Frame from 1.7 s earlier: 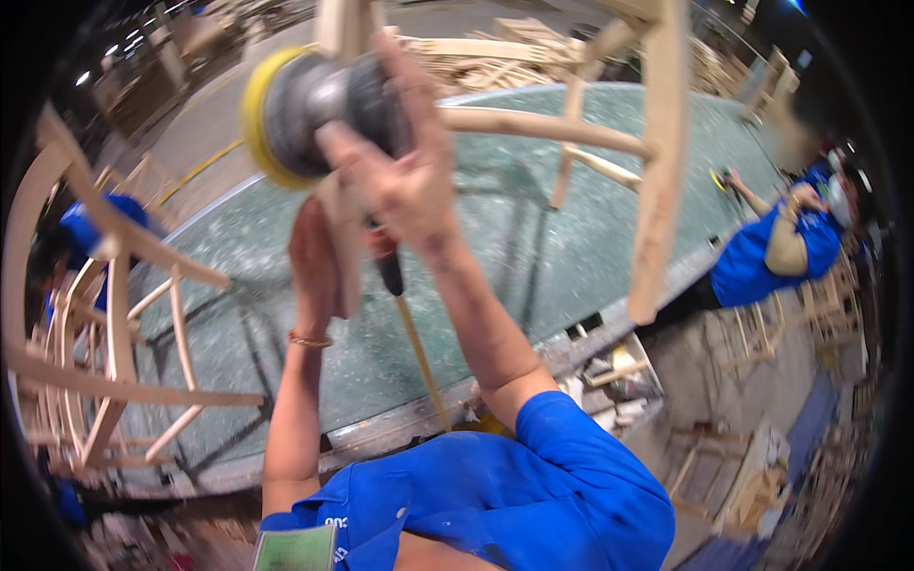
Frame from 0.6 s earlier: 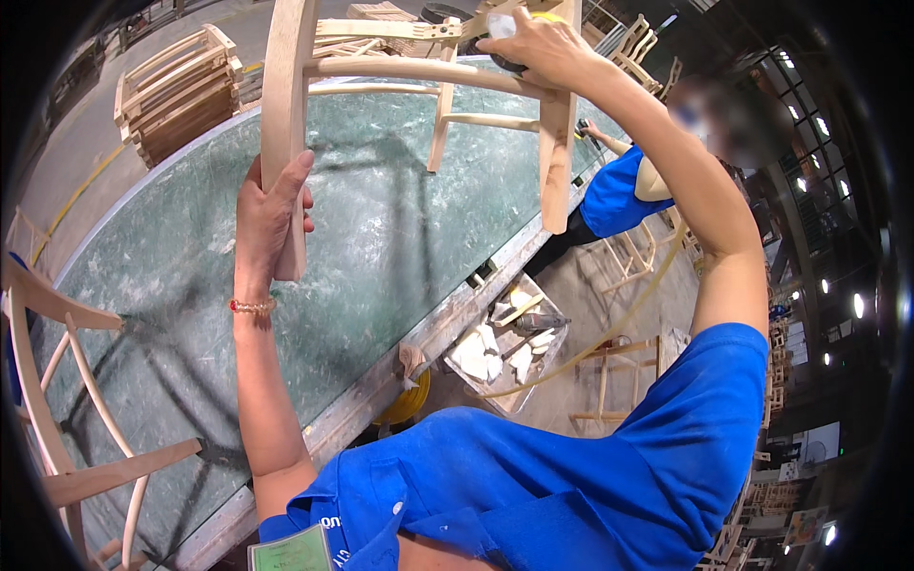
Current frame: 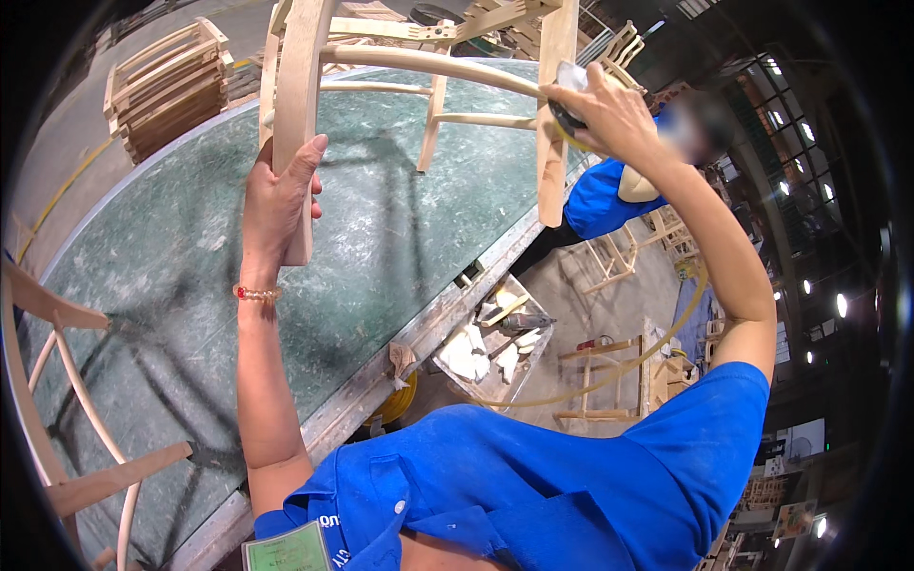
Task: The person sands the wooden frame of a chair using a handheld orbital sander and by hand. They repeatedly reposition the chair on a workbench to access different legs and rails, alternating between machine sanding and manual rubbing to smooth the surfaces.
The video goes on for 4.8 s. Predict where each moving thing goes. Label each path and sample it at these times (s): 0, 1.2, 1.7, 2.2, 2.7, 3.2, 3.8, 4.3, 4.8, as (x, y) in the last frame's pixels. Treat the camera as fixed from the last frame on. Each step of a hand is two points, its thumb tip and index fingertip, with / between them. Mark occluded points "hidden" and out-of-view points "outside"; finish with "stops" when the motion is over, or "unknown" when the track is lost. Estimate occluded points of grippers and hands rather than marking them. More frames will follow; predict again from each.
orbital sander with yellow pad: (574, 108) (490, 262) (492, 306) (495, 301) (454, 350) (387, 369) (301, 356) (272, 376) (272, 376)
wooden chair frame: (428, 50) outside (456, 39) (480, 74) (488, 86) (429, 73) stops
left hand: (325, 136)/(317, 154) (314, 136)/(302, 148) (310, 265)/(313, 261) (397, 170)/(358, 148) (403, 150)/(384, 127) (313, 467)/(304, 464) (221, 528)/(216, 523) unknown
right hand: (574, 124)/(543, 89) (494, 279)/(552, 216) (492, 312)/(546, 261) (489, 312)/(512, 257) (455, 358)/(462, 301) (387, 360)/(366, 309) (295, 324)/(288, 275) (134, 469)/(116, 414) (160, 410)/(147, 355)

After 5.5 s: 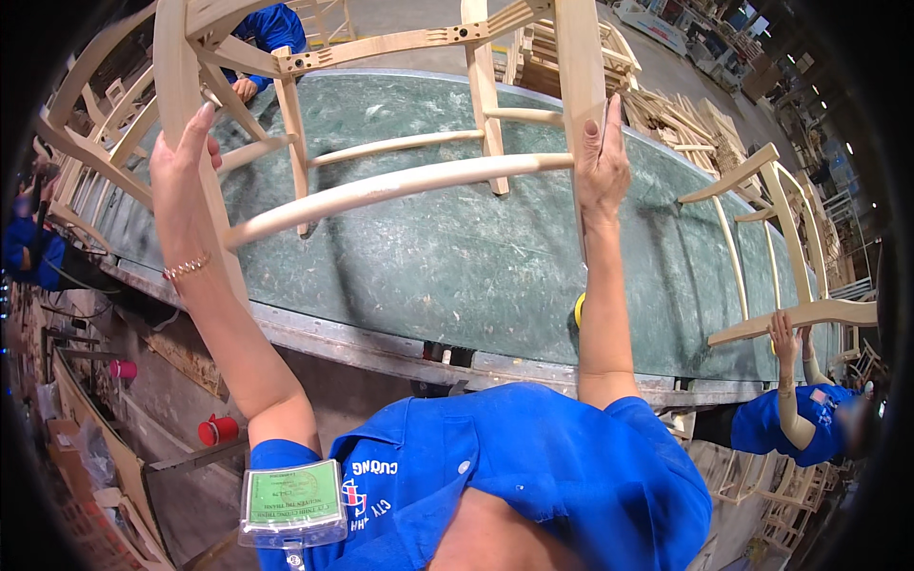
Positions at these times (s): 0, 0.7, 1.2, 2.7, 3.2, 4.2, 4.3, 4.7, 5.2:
wooden chair frame: (386, 64) (431, 22) (437, 15) (386, 48) (390, 42) (387, 34) (394, 28) (390, 31) (378, 52)
small piece of sandpaper: hidden hidden hidden (436, 171) (416, 170) hidden hidden hidden hidden
left hand: (211, 100)/(209, 122) (236, 75)/(226, 91) (239, 80)/(222, 95) (230, 92)/(220, 106) (223, 96)/(222, 98) (233, 97)/(221, 104) (228, 101)/(217, 106) (232, 97)/(221, 102) (222, 161)/(210, 153)
right hand: (589, 123)/(618, 101) (377, 181)/(347, 141) (396, 178)/(371, 147) (427, 205)/(416, 168) (406, 210)/(397, 166) (539, 187)/(538, 150) (601, 188)/(607, 155) (592, 184)/(612, 158) (594, 226)/(618, 203)

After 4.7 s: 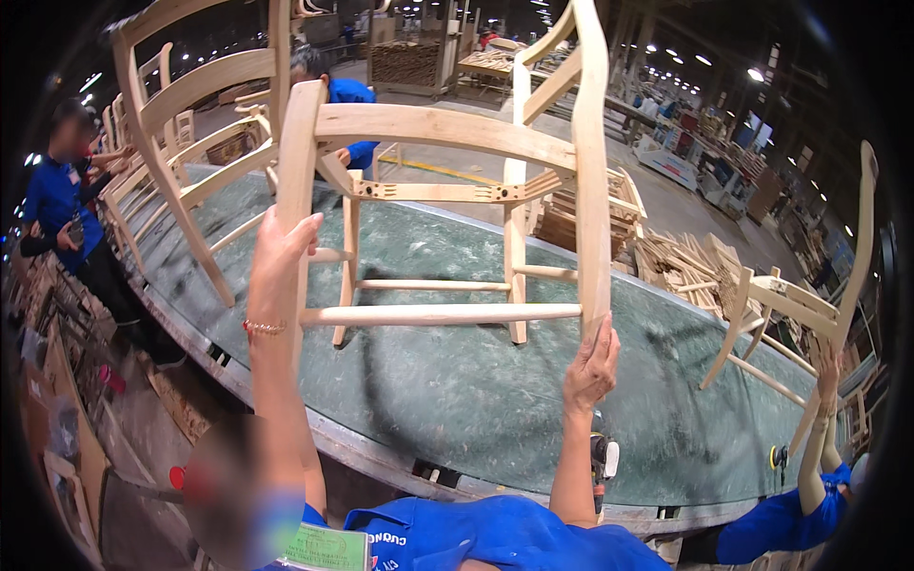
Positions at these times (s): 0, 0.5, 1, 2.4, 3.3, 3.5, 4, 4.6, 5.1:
wooden chair frame: (443, 178) (425, 200) (444, 238) (620, 298) (577, 286) (590, 256) (619, 253) (593, 223) (599, 217)
left hand: (321, 214)/(307, 211) (307, 268)/(293, 253) (312, 424)/(309, 427) (467, 300)/(460, 291) (398, 349)/(378, 316) (426, 259)/(420, 220) (451, 189)/(441, 184) (444, 169)/(437, 167) (470, 174)/(461, 170)
right hand: (591, 339)/(610, 317) (589, 375)/(611, 355) (575, 400)/(601, 381) (657, 437)/(663, 429) (690, 428)/(680, 430) (718, 382)/(701, 379) (699, 389)/(720, 371) (662, 428)/(693, 411) (675, 431)/(700, 412)

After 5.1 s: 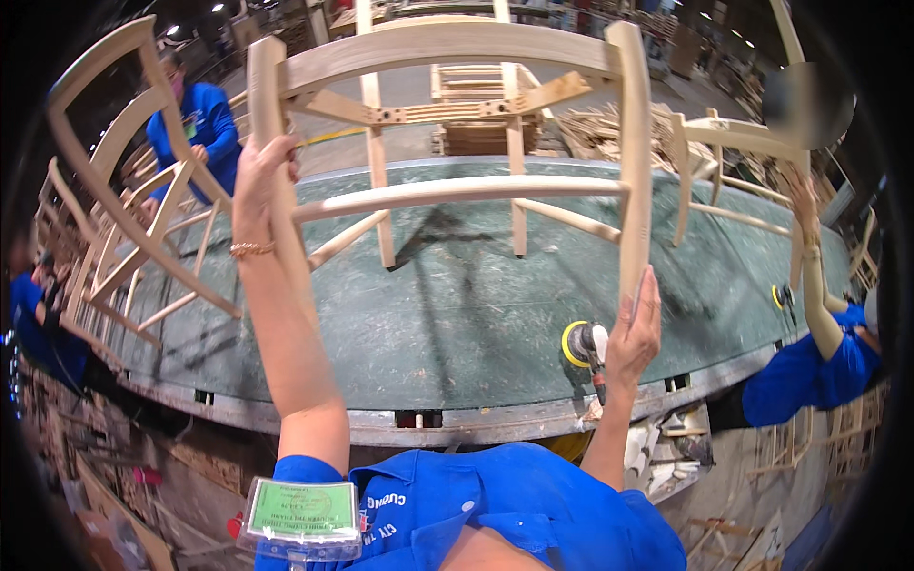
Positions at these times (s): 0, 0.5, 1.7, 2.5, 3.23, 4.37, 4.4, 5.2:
wooden chair frame: (446, 107) (436, 114) (449, 112) (435, 114) (461, 125) stops
small piece of sandpaper: hidden hidden hidden hidden (542, 150) (556, 186) (562, 191) hidden
left hand: (296, 132)/(291, 133) (296, 125)/(287, 130) (259, 110)/(287, 135) (272, 162)/(273, 153) (243, 179)/(250, 174) (240, 179)/(247, 176) (240, 178)/(246, 175) (230, 193)/(241, 185)
right hand: (629, 296)/(651, 267) (632, 291)/(650, 263) (631, 295)/(652, 268) (632, 357)/(618, 338) (543, 161)/(536, 141) (552, 189)/(552, 171) (556, 198)/(558, 182) (562, 159)/(528, 136)

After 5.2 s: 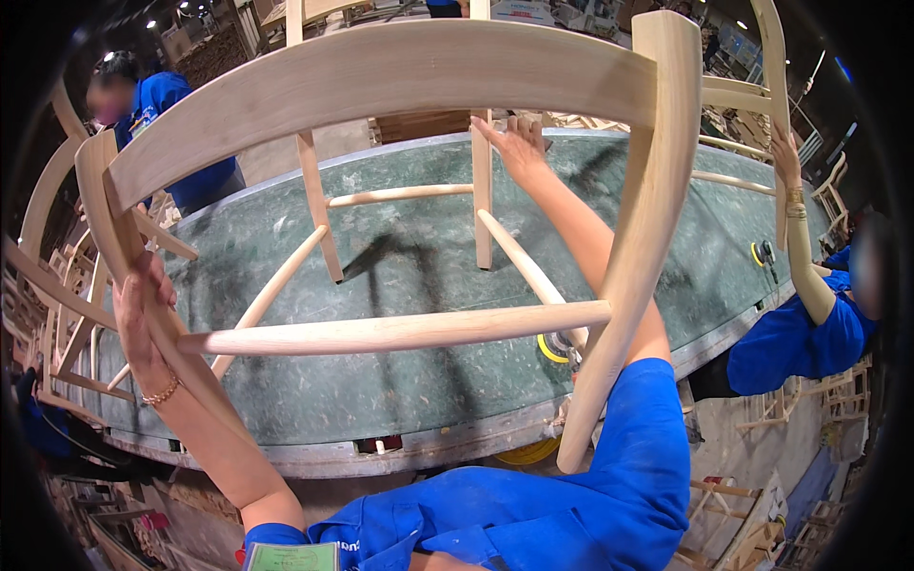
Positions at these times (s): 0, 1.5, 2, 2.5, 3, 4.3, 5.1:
wooden chair frame: (400, 114) (388, 113) (372, 134) (423, 134) (446, 126) (369, 166) (361, 136)
left hand: (132, 267)/(147, 246) (148, 247)/(156, 239) (174, 300)/(171, 281) (519, 315)/(441, 259) (363, 250)/(327, 227) (218, 294)/(194, 281) (216, 203)/(196, 197)
right hand: (524, 140)/(481, 117) (605, 391)/(608, 342) (594, 364)/(636, 329) (507, 406)/(576, 334) (533, 384)/(602, 346) (568, 348)/(568, 334) (533, 348)/(540, 309)

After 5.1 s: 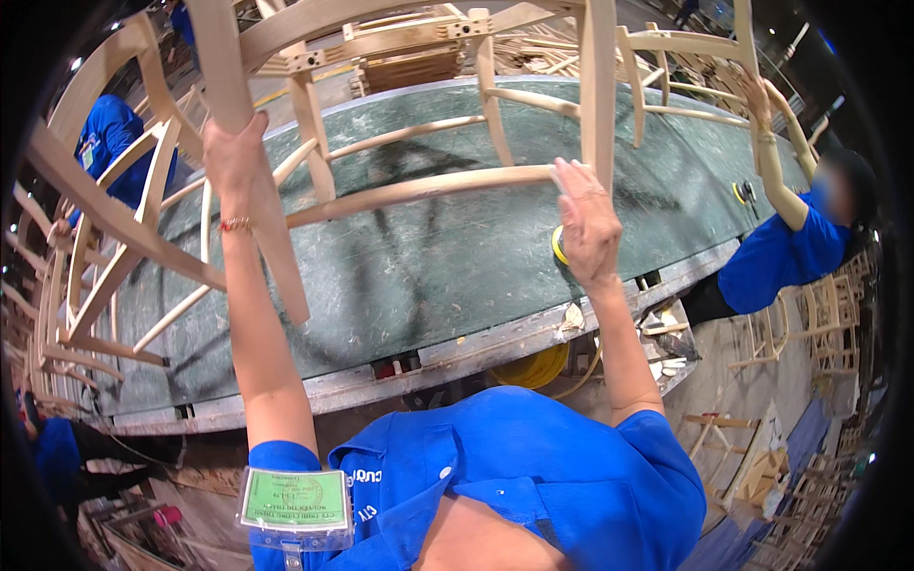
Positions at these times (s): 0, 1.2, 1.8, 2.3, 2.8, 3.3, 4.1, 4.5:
wooden chair frame: (400, 57) (400, 37) (403, 42) (395, 46) (415, 74) (420, 99) (412, 57) (406, 106)
small piece of sandpaper: (558, 174) (426, 124) (389, 145) (371, 141) (426, 198) (433, 241) (437, 287) (448, 330)
left hand: (265, 110)/(237, 114) (277, 78)/(257, 89) (286, 74)/(258, 86) (273, 76)/(255, 87) (266, 106)/(248, 111) (263, 130)/(236, 130) (279, 172)/(244, 170) (267, 235)/(276, 220)
right hand: (563, 195)/(563, 165) (420, 170)/(415, 135) (405, 169)/(393, 138) (393, 174)/(373, 144) (393, 215)/(378, 182) (375, 253)/(360, 221) (440, 310)/(431, 288) (444, 334)/(435, 325)

